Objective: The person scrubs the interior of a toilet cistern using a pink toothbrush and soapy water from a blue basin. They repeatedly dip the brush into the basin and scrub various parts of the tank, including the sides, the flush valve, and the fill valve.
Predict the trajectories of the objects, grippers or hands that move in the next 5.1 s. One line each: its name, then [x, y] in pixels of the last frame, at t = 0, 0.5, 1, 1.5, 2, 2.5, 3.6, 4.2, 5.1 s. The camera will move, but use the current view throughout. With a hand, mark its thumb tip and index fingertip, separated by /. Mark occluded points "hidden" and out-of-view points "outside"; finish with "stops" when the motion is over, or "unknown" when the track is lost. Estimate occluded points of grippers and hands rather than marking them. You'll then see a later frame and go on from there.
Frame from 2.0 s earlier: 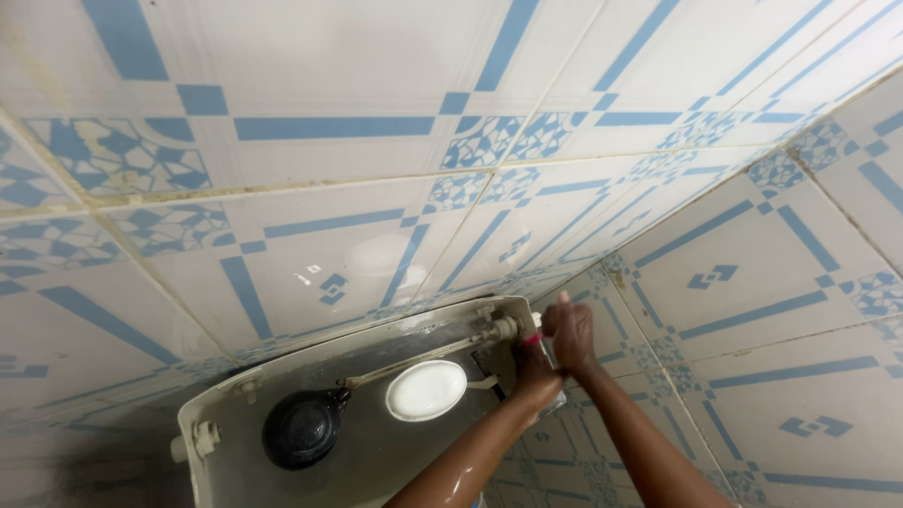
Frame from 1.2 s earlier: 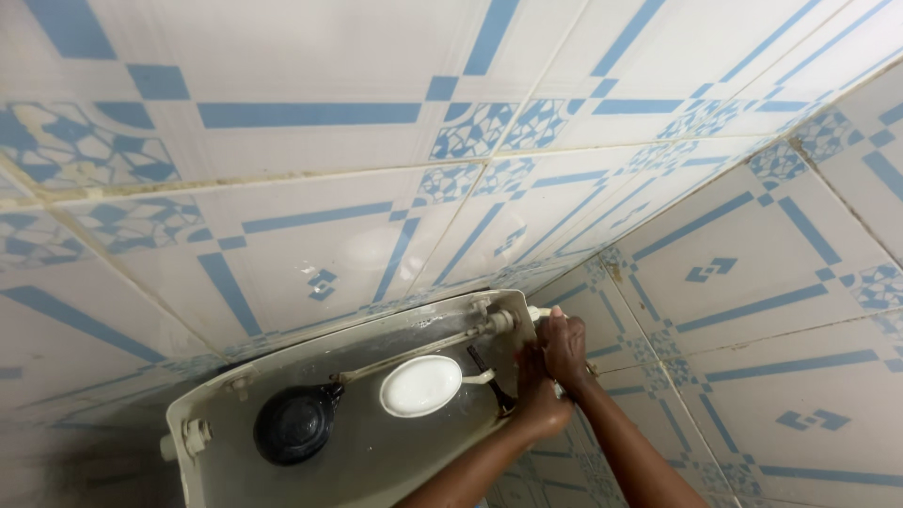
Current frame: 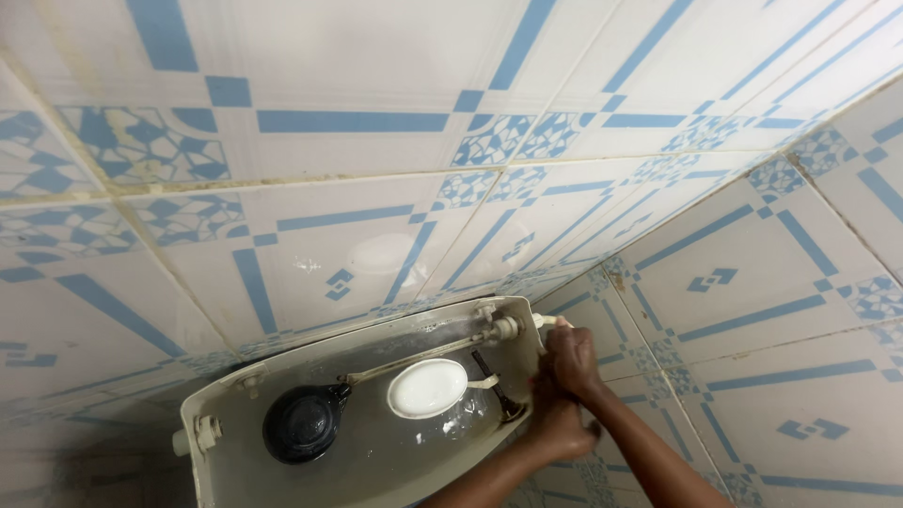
pink toothbrush: hidden [536, 363] [543, 304] [525, 312] [531, 307] [529, 316] outside [256, 468] [260, 391]
left hand: [601, 422]/[574, 353] [580, 418]/[568, 355] [575, 402]/[539, 344] [540, 394]/[530, 357] [538, 390]/[532, 364] [533, 425]/[535, 405] outside [202, 493]/[199, 444] [229, 367]/[251, 371]
right hand: [563, 314]/[563, 351] [577, 310]/[571, 347] [589, 273]/[583, 306] [567, 273]/[558, 307] [579, 269]/[570, 300] [613, 279]/[589, 306] outside [266, 459]/[248, 469] [284, 407]/[290, 394]

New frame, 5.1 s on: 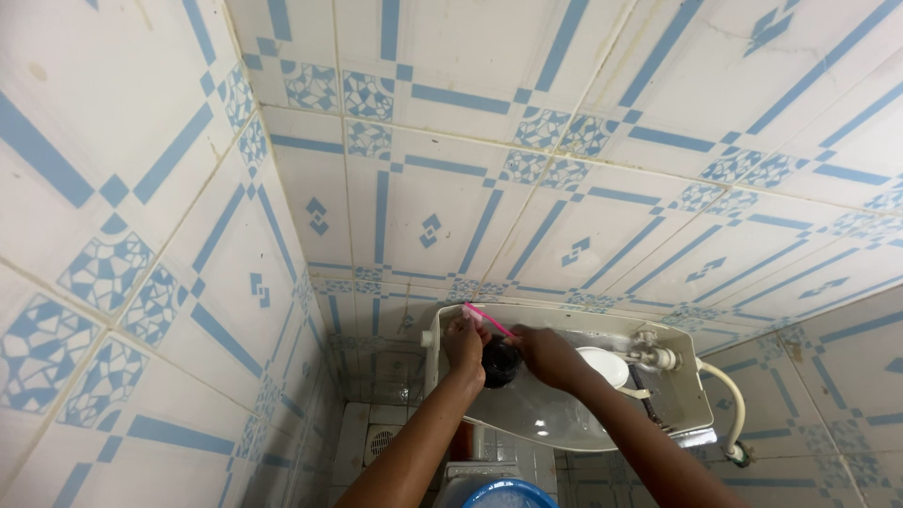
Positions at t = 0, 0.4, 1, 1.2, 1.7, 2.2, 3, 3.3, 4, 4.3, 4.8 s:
pink toothbrush: [495, 325] [505, 317] [504, 323] [484, 318] [511, 320] [527, 337] [494, 326] [497, 319] [498, 326] [516, 308] outside
left hand: [463, 311]/[473, 319] [454, 322]/[464, 323] [448, 312]/[465, 318] [443, 311]/[466, 319] [443, 311]/[463, 315] [457, 315]/[458, 330] [443, 313]/[468, 314] [447, 313]/[472, 316] [446, 311]/[470, 319] [469, 329]/[457, 330] [586, 481]/[583, 468]
right hand: [511, 338]/[510, 335] [521, 323]/[520, 320] [513, 325]/[517, 328] [506, 316]/[506, 317] [518, 322]/[528, 330] [539, 340]/[552, 338] [504, 328]/[517, 335] [502, 324]/[525, 337] [511, 323]/[530, 343] [532, 314]/[552, 329] outside

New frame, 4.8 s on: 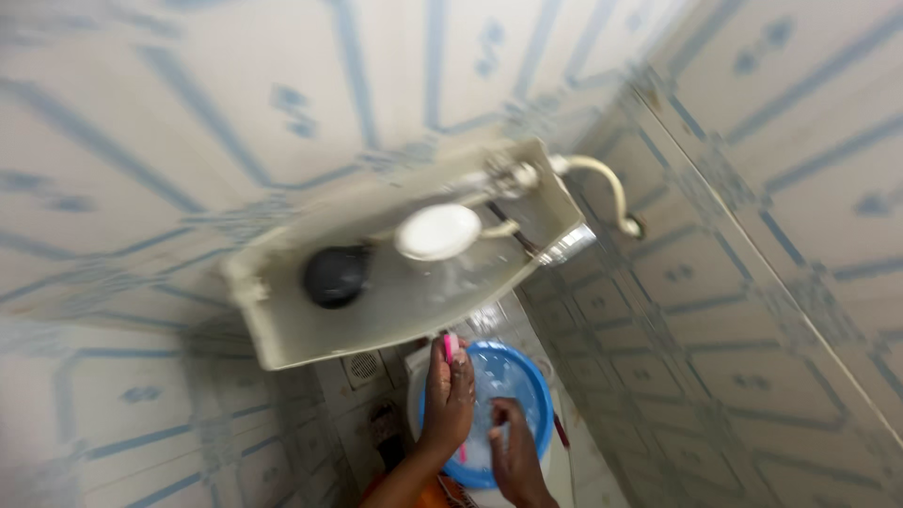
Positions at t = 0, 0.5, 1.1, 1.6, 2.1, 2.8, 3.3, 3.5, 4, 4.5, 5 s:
pink toothbrush: [456, 395] [515, 481] [533, 500] [501, 502] [490, 491] [479, 505] [473, 506] [473, 507] [493, 497] [495, 491] [507, 483]
beige soap bar: hidden hidden hidden outside [523, 442] [518, 442] [509, 440] [509, 437] [529, 487] outside hidden
left hand: [460, 356]/[464, 342] [503, 421]/[524, 430] [523, 437]/[542, 449] [503, 444]/[515, 447] [504, 452]/[504, 441] [509, 467]/[516, 462] [507, 464]/[510, 458] [506, 461]/[508, 461] [513, 461]/[520, 443] [510, 454]/[514, 442] [510, 436]/[523, 434]
right hand: [496, 419]/[502, 398] [542, 475]/[553, 450] [548, 494]/[549, 486] [620, 506]/[616, 493] [527, 429]/[521, 425] [513, 447]/[507, 439] [506, 446]/[498, 439] [505, 446]/[497, 436] [541, 423]/[530, 421] [562, 506]/[553, 496] outside

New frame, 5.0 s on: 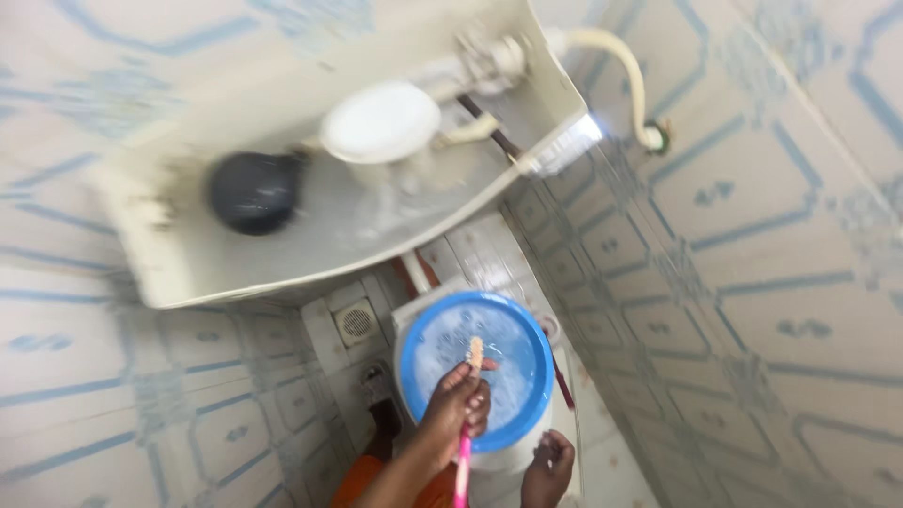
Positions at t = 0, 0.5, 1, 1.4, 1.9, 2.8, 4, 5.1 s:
pink toothbrush: [467, 426] [314, 376] [114, 160] [61, 4] [55, 30] [41, 55] outside outside
left hand: [473, 373]/[490, 369] [312, 299]/[326, 296] [171, 199]/[215, 186] [128, 140]/[164, 135] [41, 97]/[103, 84] [63, 116]/[133, 113] outside/[163, 145] outside
right hand: [545, 436]/[551, 431] [299, 460]/[283, 386] [194, 124]/[195, 192] outside outside [84, 30]/[126, 94] outside outside

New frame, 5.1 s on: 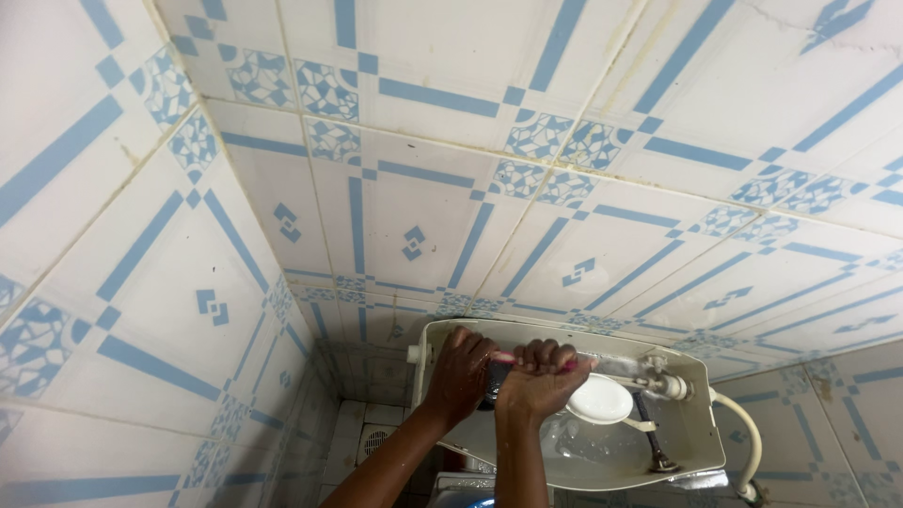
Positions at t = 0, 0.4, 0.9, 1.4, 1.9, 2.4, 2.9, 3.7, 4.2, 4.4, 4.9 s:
pink toothbrush: [511, 358] [513, 358] [492, 335] [496, 337] [513, 352] [461, 343] [454, 358] [444, 381] [442, 375] [438, 367] [433, 363]
left hand: [488, 354]/[490, 355] [496, 346]/[491, 370] [424, 341]/[439, 345] [421, 345]/[437, 355] [427, 352]/[439, 362] [368, 350]/[388, 371] [415, 350]/[415, 336] [418, 373]/[397, 346] [421, 371]/[415, 346] stops
right hand: [600, 361]/[557, 368] [604, 339]/[559, 365] [561, 333]/[534, 329] [560, 333]/[537, 345] [556, 333]/[538, 342] [417, 339]/[416, 356] [417, 353]/[412, 358] [469, 427]/[458, 390] [450, 408]/[451, 383] [447, 406]/[452, 385] [444, 410]/[447, 377]

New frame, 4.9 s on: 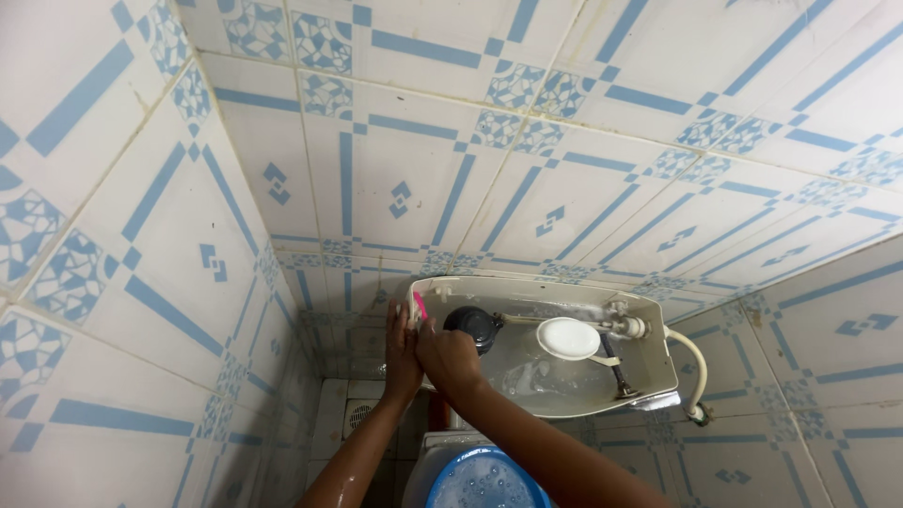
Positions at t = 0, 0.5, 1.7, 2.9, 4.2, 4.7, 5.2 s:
pink toothbrush: [425, 315] [427, 325] [433, 342] [432, 350] [447, 314] [439, 354] [422, 320]
right hand: [438, 356]/[438, 327] [440, 361]/[441, 332] [443, 366]/[440, 347] [432, 347]/[439, 351] [452, 327]/[456, 340] [455, 368]/[458, 371] [428, 365]/[431, 352]

